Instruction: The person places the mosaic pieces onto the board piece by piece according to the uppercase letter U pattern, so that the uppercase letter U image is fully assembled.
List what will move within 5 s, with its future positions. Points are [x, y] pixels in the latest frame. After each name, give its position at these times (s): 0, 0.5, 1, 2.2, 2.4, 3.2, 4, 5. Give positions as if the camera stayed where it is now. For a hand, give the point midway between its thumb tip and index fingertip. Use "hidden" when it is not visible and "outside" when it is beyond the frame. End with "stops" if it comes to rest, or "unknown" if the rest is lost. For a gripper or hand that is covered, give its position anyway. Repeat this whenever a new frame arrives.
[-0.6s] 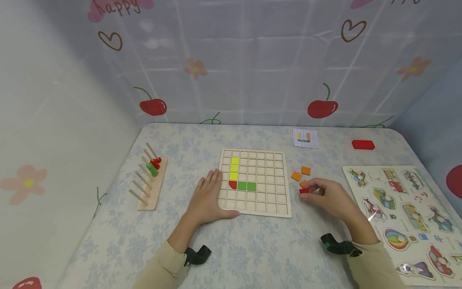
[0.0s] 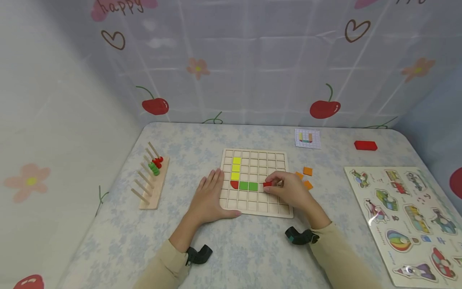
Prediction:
orange square mosaic piece: [308, 185] [308, 185] [308, 185] [306, 185] [306, 184] [307, 185] [307, 186] [271, 176]
right hand: [266, 187] [261, 187] [260, 189] [303, 182] [308, 184] [308, 185] [309, 187] [272, 177]

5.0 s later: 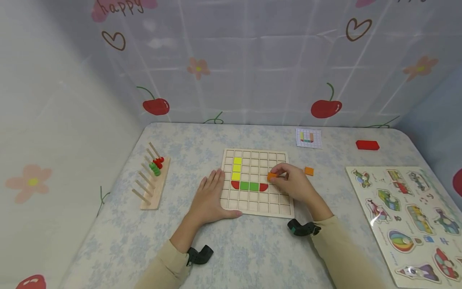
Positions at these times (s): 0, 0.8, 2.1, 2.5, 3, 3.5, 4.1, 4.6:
orange square mosaic piece: [299, 176] [299, 176] [298, 176] [298, 176] [299, 175] [299, 176] [281, 171] [264, 170]
right hand: [272, 177] [264, 178] [300, 173] [302, 174] [300, 176] [300, 177] [281, 170] [265, 169]

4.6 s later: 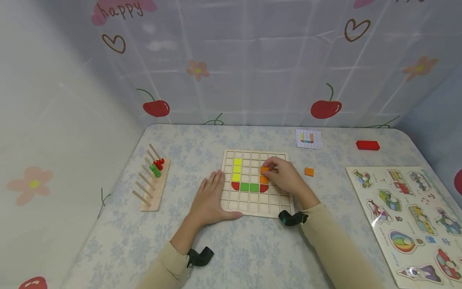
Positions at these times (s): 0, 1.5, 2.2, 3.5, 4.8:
orange square mosaic piece: [309, 172] [309, 172] [309, 169] [310, 171] [265, 163]
right hand: [265, 170] [296, 167] [308, 169] [310, 172] [265, 163]

